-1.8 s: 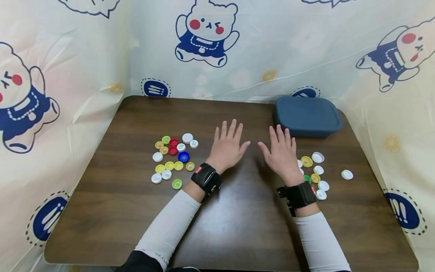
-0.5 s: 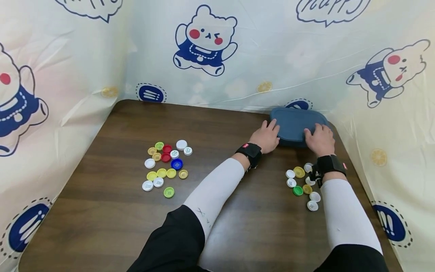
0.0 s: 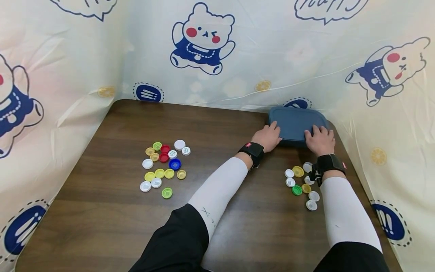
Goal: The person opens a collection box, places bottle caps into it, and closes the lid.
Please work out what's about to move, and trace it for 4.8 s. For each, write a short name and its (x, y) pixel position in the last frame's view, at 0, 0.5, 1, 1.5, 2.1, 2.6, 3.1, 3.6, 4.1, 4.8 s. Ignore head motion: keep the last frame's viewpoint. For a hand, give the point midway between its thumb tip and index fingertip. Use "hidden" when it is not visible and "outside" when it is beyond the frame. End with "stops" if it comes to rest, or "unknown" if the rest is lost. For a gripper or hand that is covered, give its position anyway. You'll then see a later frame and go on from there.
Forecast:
dark blue plastic box: (297, 139) (287, 140) (267, 148) (250, 162) (240, 182) (238, 187) (240, 188) (241, 190) (240, 191) (250, 198)
dark blue box lid: (298, 124) (289, 126) (268, 132) (250, 147) (239, 167) (237, 172) (237, 172) (237, 173) (235, 172) (240, 163)
left hand: (274, 134) (264, 138) (242, 145) (220, 160) (203, 182) (201, 185) (195, 162) (196, 164) (194, 165) (193, 151)
right hand: (305, 128) (295, 130) (274, 137) (257, 153) (247, 177) (251, 180) (265, 167) (266, 167) (265, 167) (275, 155)

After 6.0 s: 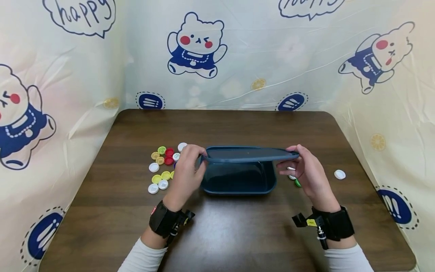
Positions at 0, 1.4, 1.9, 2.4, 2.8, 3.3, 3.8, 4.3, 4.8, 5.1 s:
dark blue box lid: (250, 155) (300, 128) stops
large white bottle cap: (310, 159) (310, 159) (310, 159) (310, 159) (310, 159) (310, 159) (310, 159) (309, 159) (310, 156) (303, 153)
left hand: (200, 158) (194, 164) stops
right hand: (285, 148) (329, 130) (323, 130) (329, 130) (329, 131) (312, 142) (303, 156) (301, 158) (302, 158) (293, 155)

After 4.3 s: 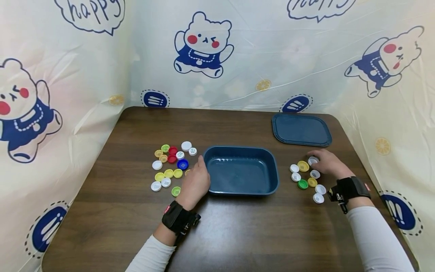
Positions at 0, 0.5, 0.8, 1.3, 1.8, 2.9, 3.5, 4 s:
large white bottle cap: (313, 161) (314, 159) (307, 155) (275, 155) (258, 165) (260, 170) stops
right hand: (304, 160) (305, 160) (297, 157) (265, 156) (250, 166) (281, 152) (294, 167) (295, 166)

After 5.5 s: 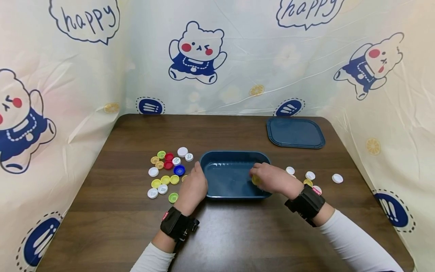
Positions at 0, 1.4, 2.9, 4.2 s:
white bottle cap: (290, 171) (290, 171) (282, 161) (245, 177)
right hand: (248, 182) (276, 162) (273, 163) (242, 167)

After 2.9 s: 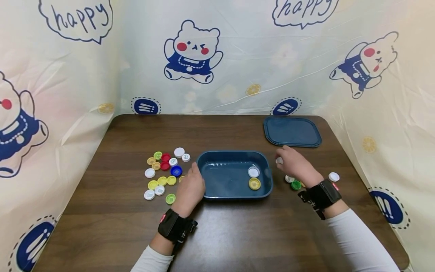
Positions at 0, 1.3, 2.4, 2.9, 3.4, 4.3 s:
white bottle cap: (279, 161) (242, 177) stops
white bottle cap: (307, 174) (307, 174) (307, 172) (305, 170) (297, 163) (244, 162)
right hand: (270, 162) (239, 167) (298, 170) (298, 173) (289, 163) (235, 163)

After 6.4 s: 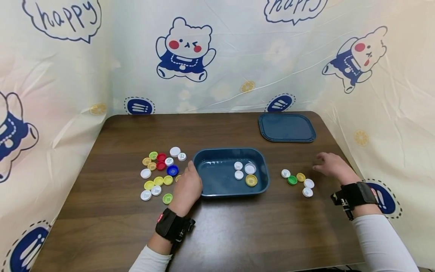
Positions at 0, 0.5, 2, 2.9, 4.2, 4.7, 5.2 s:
white bottle cap: hidden (327, 169) (263, 158) (238, 185) stops
white bottle cap: (285, 173) (285, 173) (285, 173) (285, 173) (283, 172) (283, 167) (260, 161)
right hand: (311, 163) (319, 169) (255, 161) (229, 178) (273, 171) (274, 169) (250, 164)

